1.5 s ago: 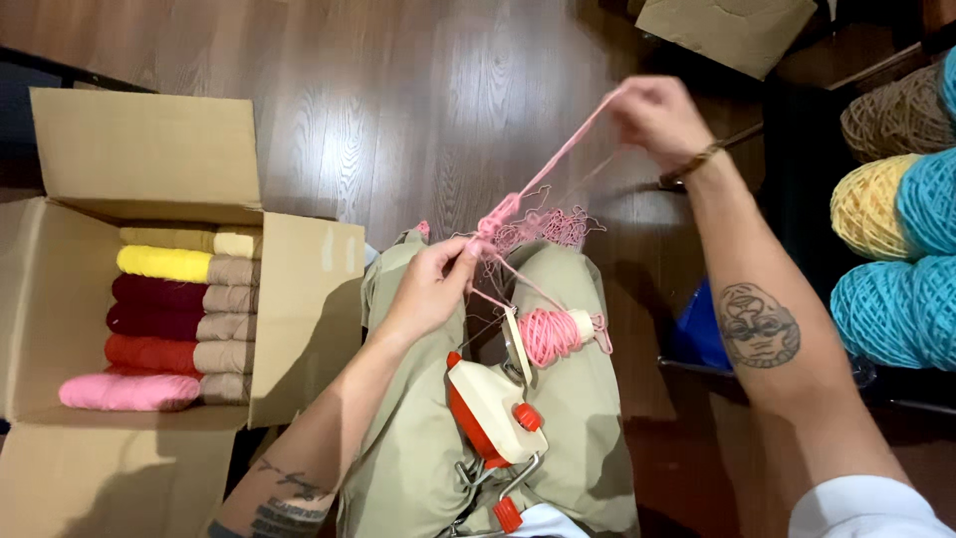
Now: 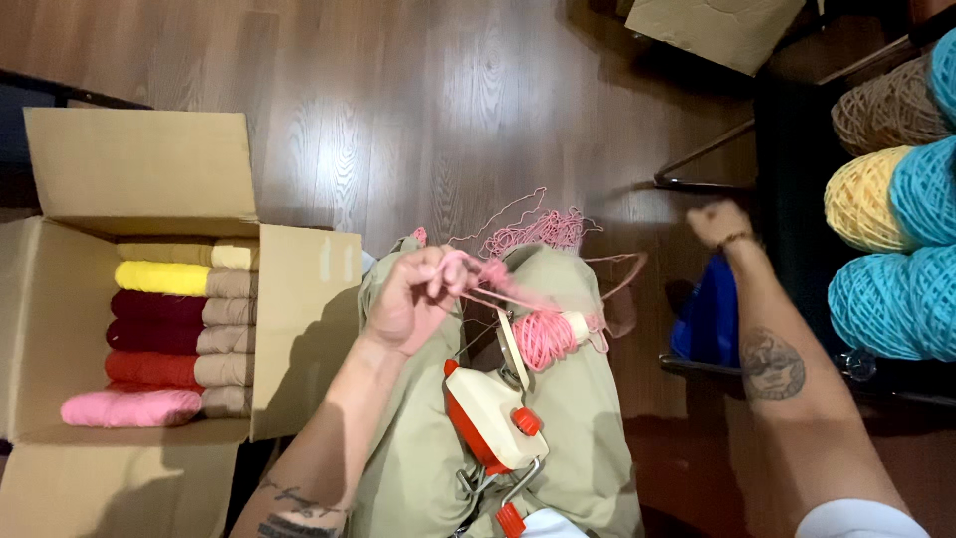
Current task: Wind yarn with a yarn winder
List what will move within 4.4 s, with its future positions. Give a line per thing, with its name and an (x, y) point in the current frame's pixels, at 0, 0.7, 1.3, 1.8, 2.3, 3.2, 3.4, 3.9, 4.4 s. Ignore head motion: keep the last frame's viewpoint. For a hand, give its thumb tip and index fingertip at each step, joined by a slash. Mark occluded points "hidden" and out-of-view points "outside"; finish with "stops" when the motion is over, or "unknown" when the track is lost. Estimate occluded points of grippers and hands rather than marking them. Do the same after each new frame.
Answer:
pink yarn strand: (497, 278) (510, 249) (535, 245) (579, 224) (699, 213) (640, 222) (533, 280) (548, 286) (536, 267)
left hand: (439, 264)/(431, 291) (439, 256)/(432, 278) (453, 262)/(443, 281) (463, 240)/(469, 254) (501, 279)/(521, 272) (442, 240)/(450, 215) (335, 186)/(325, 182) (536, 307)/(533, 296) (524, 287)/(529, 268)
right hand: (687, 213)/(692, 223) (593, 225)/(590, 238) (579, 228)/(573, 234) (638, 224)/(633, 228) (771, 138)/(745, 151) (748, 160)/(730, 181) (663, 210)/(670, 228) (654, 196)/(655, 223) (615, 241)/(617, 230)

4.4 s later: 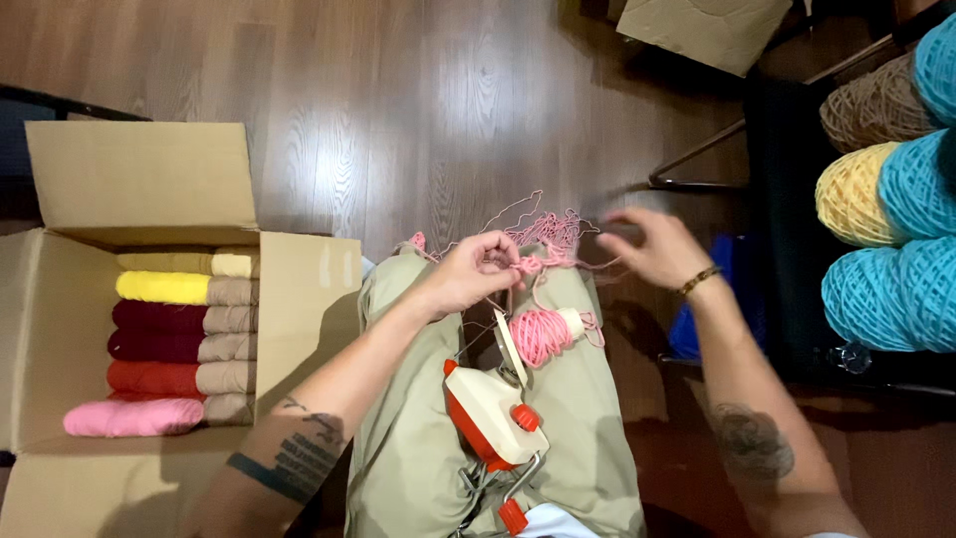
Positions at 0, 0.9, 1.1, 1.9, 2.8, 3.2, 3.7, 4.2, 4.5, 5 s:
pink yarn strand: (532, 265) (536, 263) (537, 265) (550, 260) (527, 241) (544, 225) (508, 240) (545, 251) (560, 254) (497, 268)
left hand: (520, 284)/(524, 265) (533, 272)/(524, 259) (530, 269)/(528, 261) (537, 269)/(538, 237) (467, 237)/(466, 248) (476, 247)/(481, 234) (504, 213)/(514, 180) (488, 319)/(493, 307) (498, 318)/(499, 309) (463, 249)/(454, 249)
right hand: (608, 238)/(610, 227) (540, 257)/(538, 252) (539, 265)/(537, 260) (554, 250)/(549, 253) (695, 192)/(658, 176) (697, 148)/(685, 124) (493, 294)/(499, 290) (543, 224)/(525, 211) (568, 210)/(561, 218) (567, 244)/(560, 231)

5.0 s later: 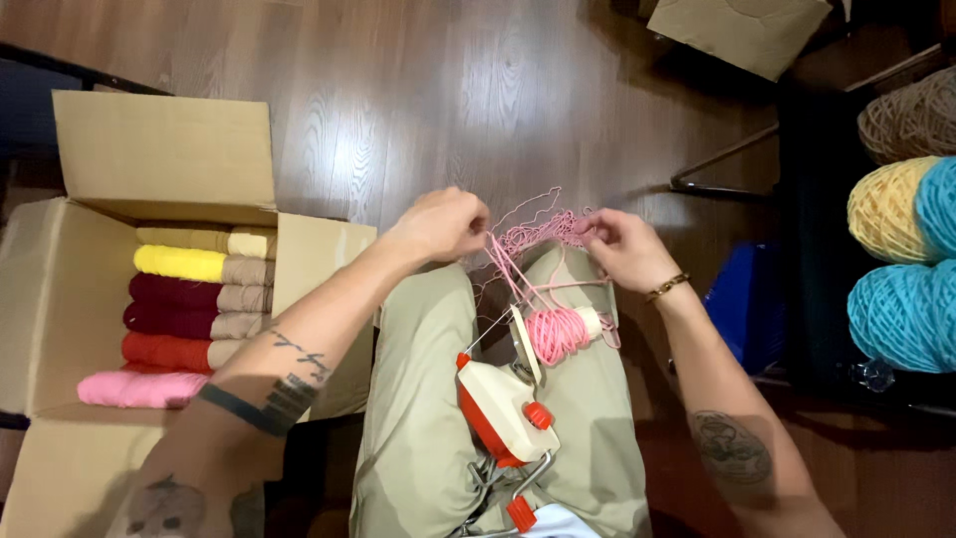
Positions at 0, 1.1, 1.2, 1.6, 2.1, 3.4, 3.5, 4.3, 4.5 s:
pink yarn strand: (515, 262) (526, 283) (525, 293) (504, 278) (486, 272) (516, 253) (508, 253) (505, 191) (495, 199)
left hand: (482, 240)/(473, 240) (505, 318)/(500, 324) (500, 314)/(493, 330) (483, 317)/(498, 302) (476, 314)/(487, 254) (508, 287)/(507, 284) (495, 264)/(494, 260) (482, 128)/(497, 141) (466, 134)/(482, 141)
right hand: (588, 242)/(581, 228) (550, 297)/(546, 273) (555, 321)/(546, 293) (535, 283)/(521, 269) (485, 268)/(476, 277) (519, 214)/(512, 208) (513, 242)/(512, 241) (511, 204)/(504, 215) (511, 258)/(519, 289)

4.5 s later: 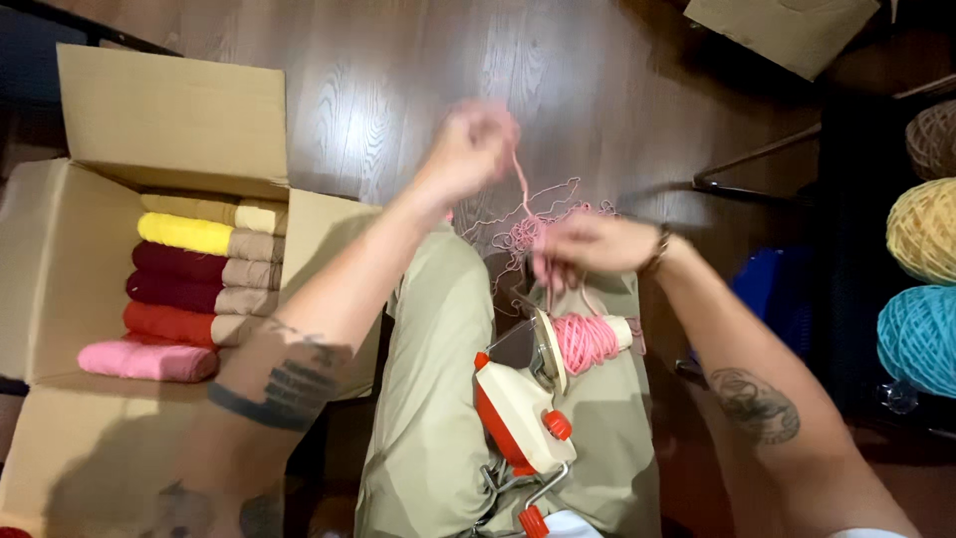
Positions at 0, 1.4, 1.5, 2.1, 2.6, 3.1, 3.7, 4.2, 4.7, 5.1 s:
pink yarn strand: (524, 194) (519, 257) (507, 230) (515, 150) (534, 196) (506, 177) (511, 188) (531, 189) (548, 177) (565, 170)
left hand: (497, 123)/(514, 131) (495, 278)/(526, 228) (487, 242)/(518, 185) (515, 156)/(523, 176) (569, 245)/(536, 253) (508, 126)/(461, 90) (491, 92)/(504, 114) (518, 93)/(538, 110) (554, 93)/(571, 118) (573, 226)/(576, 243)
right hand: (538, 258)/(542, 290) (557, 232)/(562, 216) (510, 258)/(514, 269) (518, 137)/(511, 154) (531, 121)/(523, 149) (522, 214)/(533, 250) (522, 237)/(529, 272) (523, 244)/(521, 248) (548, 173)/(534, 204) (599, 52)/(580, 104)

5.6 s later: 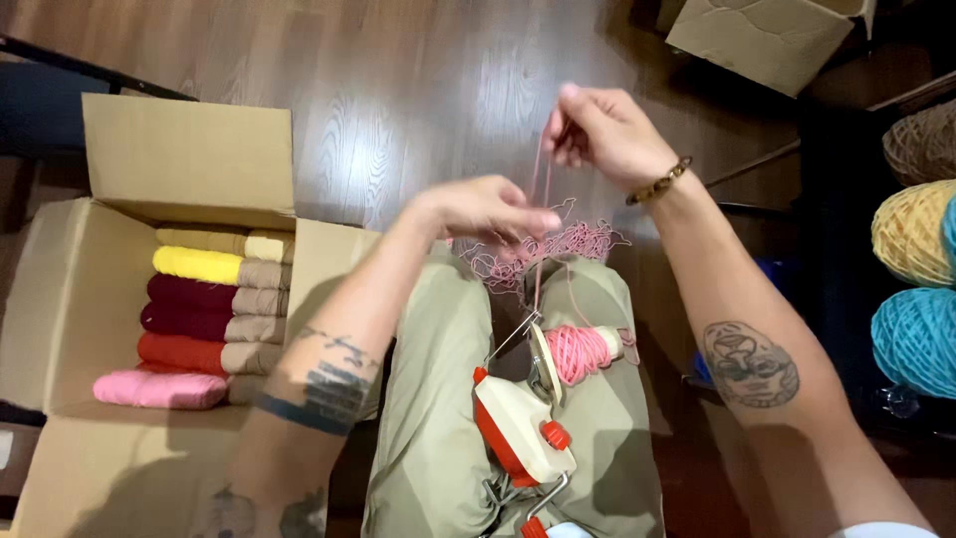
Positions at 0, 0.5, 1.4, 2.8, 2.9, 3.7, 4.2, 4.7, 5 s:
pink yarn strand: (539, 182) (515, 186) (509, 209) (547, 220) (538, 221) (536, 236) (526, 231) (506, 249) (531, 258)
left hand: (555, 208)/(541, 231) (512, 80)/(525, 92) (495, 114)/(507, 133) (552, 279)/(546, 287) (539, 242)/(543, 254) (542, 265)/(531, 276) (542, 259)/(538, 276) (520, 211)/(523, 234) (538, 293)/(543, 300)
right hand: (555, 97)/(548, 146) (512, 225)/(516, 210) (502, 269)/(504, 281) (557, 126)/(543, 151) (548, 150)/(527, 181) (542, 181)/(531, 209) (540, 169)/(527, 187) (516, 253)/(508, 248) (536, 213)/(534, 238)

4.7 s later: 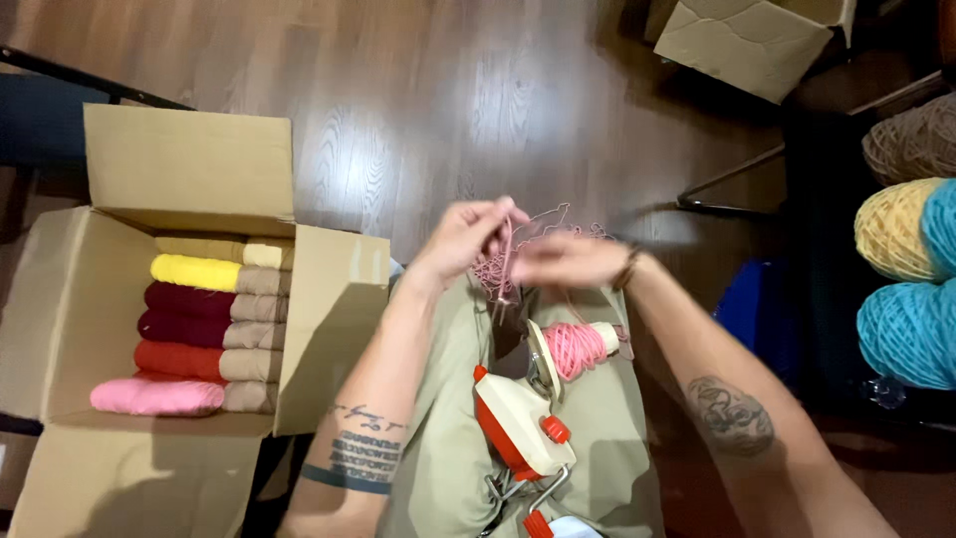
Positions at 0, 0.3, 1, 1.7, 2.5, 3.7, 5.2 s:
pink yarn strand: (506, 251) (531, 259) (516, 256) (537, 237) (507, 239) (518, 218) (532, 224)
left hand: (519, 213)/(523, 236) (539, 293)/(544, 300) (501, 204)/(513, 207) (529, 265)/(536, 266) (473, 179)/(492, 187) (531, 247)/(527, 254) (543, 226)/(537, 243)
right hand: (517, 254)/(509, 250) (536, 216)/(533, 240) (512, 285)/(524, 291) (542, 165)/(527, 195) (518, 301)/(520, 311) (536, 178)/(526, 197) (542, 160)/(528, 180)

